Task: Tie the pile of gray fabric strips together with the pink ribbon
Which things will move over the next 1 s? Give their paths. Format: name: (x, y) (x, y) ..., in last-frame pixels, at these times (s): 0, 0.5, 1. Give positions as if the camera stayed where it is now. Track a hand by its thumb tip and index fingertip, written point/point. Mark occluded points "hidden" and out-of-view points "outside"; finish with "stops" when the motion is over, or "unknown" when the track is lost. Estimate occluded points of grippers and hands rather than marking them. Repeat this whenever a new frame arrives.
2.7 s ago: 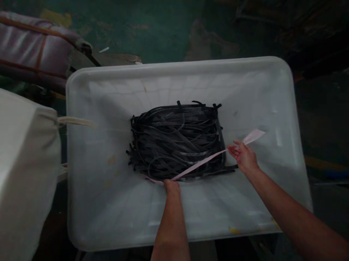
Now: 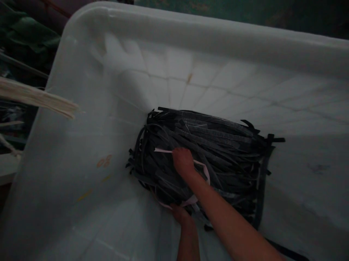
pink ribbon: (206, 178) (214, 210) (209, 186)

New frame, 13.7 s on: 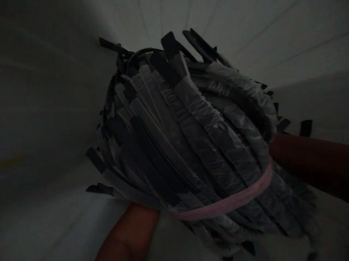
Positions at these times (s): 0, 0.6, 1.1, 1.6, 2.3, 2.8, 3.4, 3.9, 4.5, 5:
pink ribbon: hidden hidden hidden (220, 117) (209, 124) (213, 118) (232, 121) outside (202, 156) (207, 152)
pile of gray fabric strips: hidden hidden (224, 135) (193, 132) (193, 133) (198, 134) (209, 139) (222, 141) (208, 127) (208, 126)

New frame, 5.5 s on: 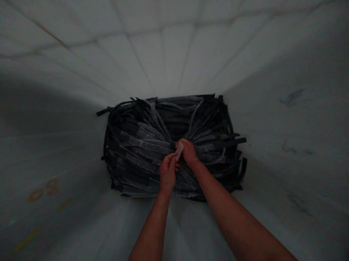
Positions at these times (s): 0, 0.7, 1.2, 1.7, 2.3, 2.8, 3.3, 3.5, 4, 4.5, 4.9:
pink ribbon: (179, 150) (175, 151) (177, 148) (175, 142) (178, 139) (177, 138) (179, 150) (175, 160) (176, 151) stops
left hand: (174, 159)/(175, 156) (152, 138)/(158, 135) (158, 198)/(155, 196) (161, 185)/(158, 186) (150, 176)/(150, 172) (150, 190)/(150, 194) (171, 201)/(172, 205) (171, 227)/(171, 240) (172, 153)/(174, 159) (172, 157)/(175, 156) (174, 164)/(179, 162)
right hand: (179, 142)/(177, 147) (176, 163)/(174, 166) (176, 157)/(173, 161) (167, 156)/(166, 159) (174, 146)/(172, 150) (175, 144)/(173, 147) (184, 151)/(182, 154) (178, 166)/(176, 174) (175, 166)/(175, 173) (176, 167)/(176, 171) (174, 165)/(174, 174)

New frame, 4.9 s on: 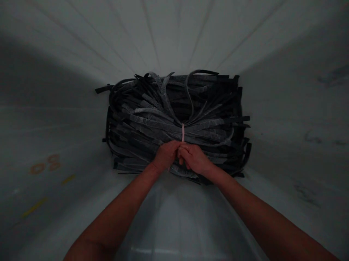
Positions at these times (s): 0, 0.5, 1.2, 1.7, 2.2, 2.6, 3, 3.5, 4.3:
pink ribbon: (183, 134) (182, 135) (181, 133) (179, 135) (178, 144) (176, 143) (177, 143) (180, 132) (179, 133)
left hand: (178, 148)/(184, 146) (178, 143)/(183, 145) (175, 141)/(178, 151) (171, 146)/(172, 159) (177, 150)/(176, 153) (177, 149)/(176, 153) (172, 151)/(173, 151) (169, 148)/(171, 147) (167, 147)/(166, 149)
right hand: (179, 149)/(178, 158) (188, 136)/(184, 136) (179, 142)/(179, 145) (179, 141)/(180, 144) (179, 152)/(181, 155) (174, 168)/(182, 160) (195, 169)/(197, 167) (176, 145)/(176, 147) (170, 146)/(167, 150)

